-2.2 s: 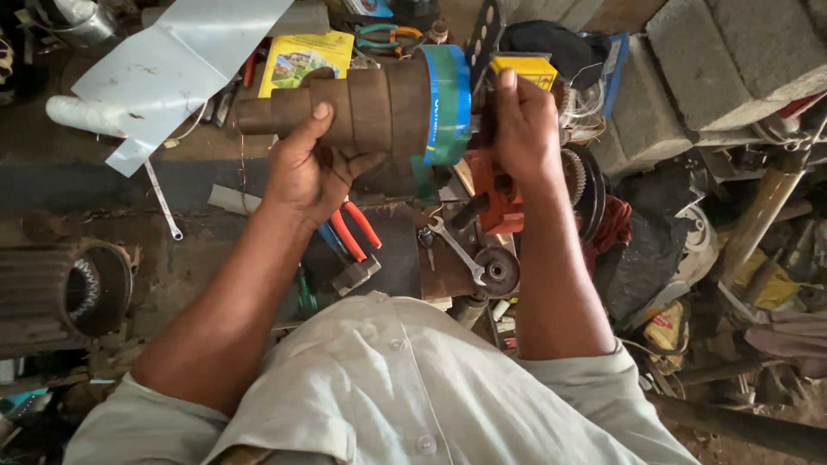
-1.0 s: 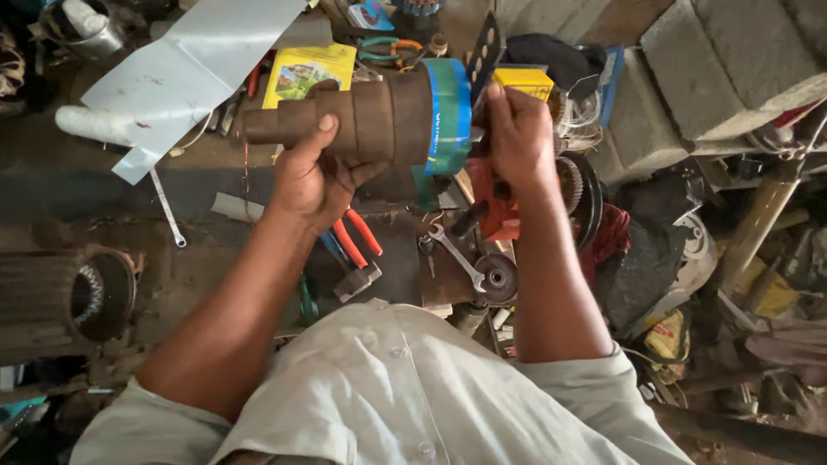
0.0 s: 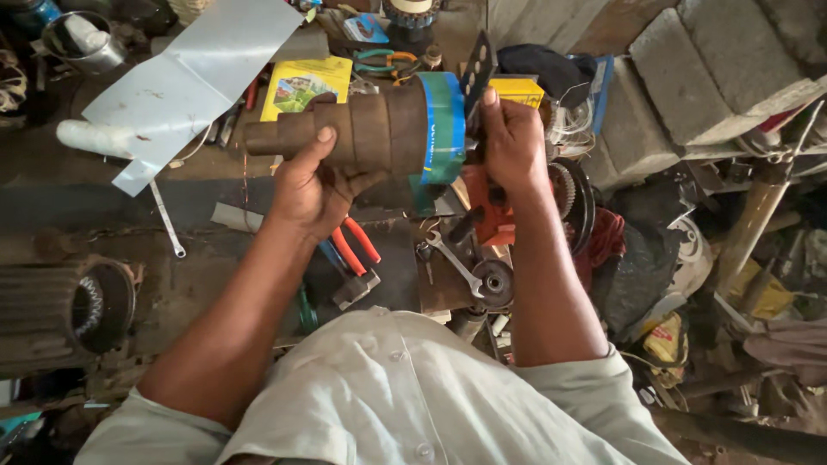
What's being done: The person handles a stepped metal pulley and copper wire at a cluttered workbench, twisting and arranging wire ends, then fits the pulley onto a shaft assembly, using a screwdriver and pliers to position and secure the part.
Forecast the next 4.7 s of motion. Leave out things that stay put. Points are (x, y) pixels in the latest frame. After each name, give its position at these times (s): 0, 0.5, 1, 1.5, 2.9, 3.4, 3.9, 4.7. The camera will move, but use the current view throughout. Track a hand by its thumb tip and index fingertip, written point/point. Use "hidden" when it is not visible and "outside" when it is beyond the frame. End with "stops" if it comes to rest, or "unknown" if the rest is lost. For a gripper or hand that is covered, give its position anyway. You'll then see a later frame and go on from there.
perforated black metal bar: (477, 72) (478, 72) (478, 71) (478, 71) (479, 70) (480, 75) (478, 75) (433, 165)
left hand: (328, 132)/(348, 111) (328, 133)/(348, 112) (328, 134)/(346, 109) (330, 134)/(350, 111) (334, 135)/(349, 111) (334, 135)/(348, 108) (330, 133)/(335, 99) (263, 280)/(270, 280)
right hand: (490, 90)/(483, 122) (490, 96)/(481, 122) (491, 92)/(483, 126) (494, 92)/(483, 121) (488, 108)/(480, 120) (488, 106)/(482, 121) (490, 102)/(483, 94) (499, 206)/(510, 200)

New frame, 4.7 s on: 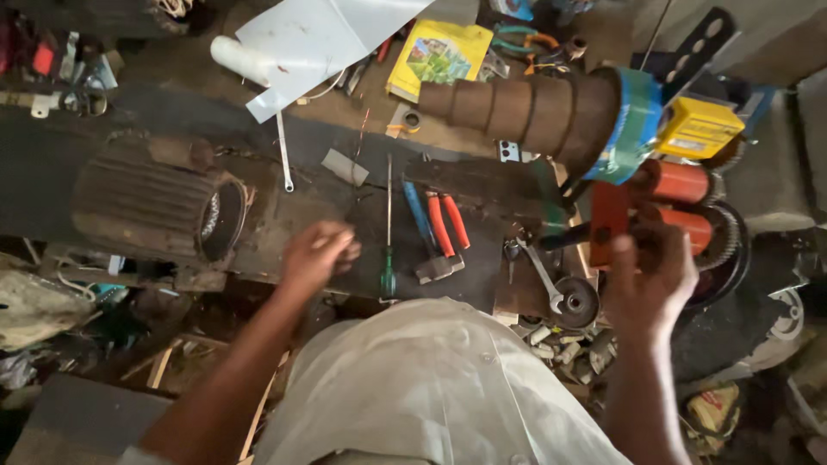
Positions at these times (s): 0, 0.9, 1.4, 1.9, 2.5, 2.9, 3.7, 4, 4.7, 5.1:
stepped cone pulley with blue and green tape: (553, 116) (553, 116) (553, 116) (553, 116) (553, 116) (553, 116) (553, 116) (553, 116) (545, 101) (544, 100)
thin copper wire loop: (265, 158) (334, 178) (326, 175) (282, 108) (356, 188) (378, 189) (402, 182) (413, 160) (429, 138) (430, 140)
left hand: (348, 232)/(352, 233) (319, 181)/(320, 178) (303, 167)/(301, 171) (261, 117)/(261, 106) (322, 175)/(331, 182) (355, 172)/(363, 181) (374, 143)/(375, 141) (431, 74)/(431, 74) (441, 120)/(446, 95) (439, 144)/(444, 94)
right hand: (622, 230)/(633, 227) (570, 267)/(612, 229) (605, 313)/(649, 276) (555, 319)/(574, 286) (413, 216)/(424, 191) (442, 230)/(440, 219) (432, 232)/(430, 219) (422, 244)/(425, 231) (425, 178)/(428, 170) (428, 181)/(430, 174)

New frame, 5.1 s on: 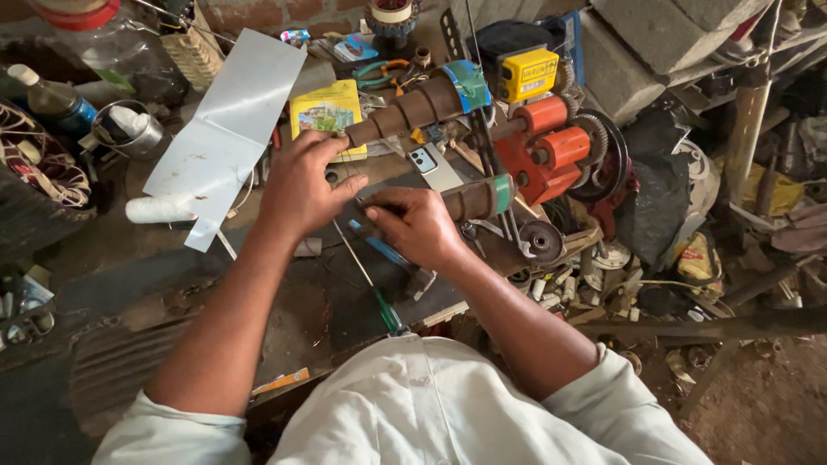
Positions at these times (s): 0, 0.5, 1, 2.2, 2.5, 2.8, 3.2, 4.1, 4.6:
stepped cone pulley with blue and green tape: (420, 106) (420, 108) (397, 119) (349, 131) (427, 192) (352, 135) (352, 104) (392, 97) (399, 107)
stepped cone pulley with green tape: (459, 201) (459, 201) (459, 201) (424, 205) (419, 155) (445, 181) (455, 187) stops
perforated black metal bar: (483, 139) (483, 139) (483, 139) (476, 164) (487, 133) (468, 155) (468, 135) (475, 124) (475, 138)
silver open-ended wrench: (504, 235) (504, 235) (504, 235) (504, 235) (504, 235) (509, 213) (557, 215) (524, 140) (514, 150)
thin copper wire loop: (353, 178) (354, 185) (366, 250) hidden hidden hidden hidden hidden hidden
left hand: (362, 181)/(344, 142) (340, 183)/(338, 137) (369, 262)/(357, 228) (290, 244)/(286, 241) (372, 228)/(344, 205) (412, 220)/(394, 156) (408, 231)/(404, 188) (427, 222)/(416, 191) (430, 213)/(417, 182)
right hand: (370, 214)/(369, 208) (378, 227)/(375, 218) (391, 264)/(384, 262) (470, 250)/(473, 240) (479, 247)/(476, 236) (488, 242)/(491, 231) (520, 255)/(523, 237) (496, 187)/(473, 168) (506, 187)/(491, 171)

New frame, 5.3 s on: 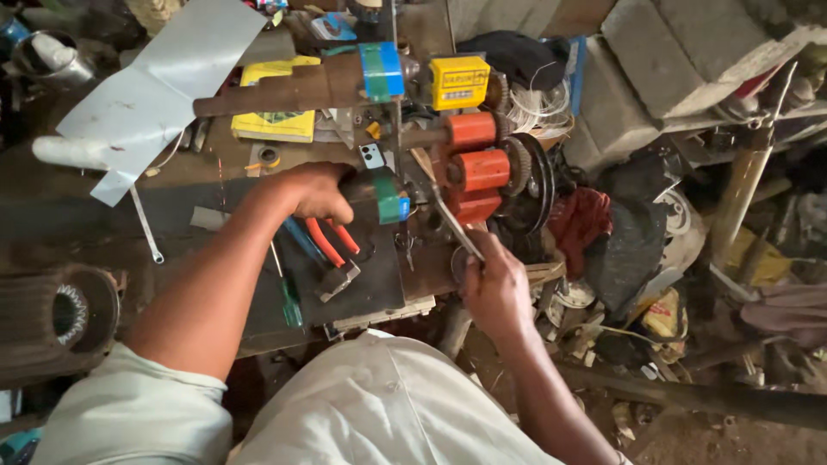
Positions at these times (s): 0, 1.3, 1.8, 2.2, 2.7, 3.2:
perforated black metal bar: (397, 136) (415, 126) (395, 136) (393, 131) (401, 138) (403, 138)
silver open-ended wrench: (457, 229) (390, 143) (450, 214) (442, 223) (434, 221) (429, 213)
left hand: (336, 222)/(341, 201) (347, 219)/(338, 214) (335, 221)/(325, 213) (335, 222)/(342, 208) (339, 225)/(329, 214) (344, 221)/(342, 209)
right hand: (473, 251)/(469, 229) (428, 191)/(428, 180) (479, 243)/(479, 229) (462, 260)/(462, 242) (446, 259)/(445, 244) (447, 248)/(446, 229)

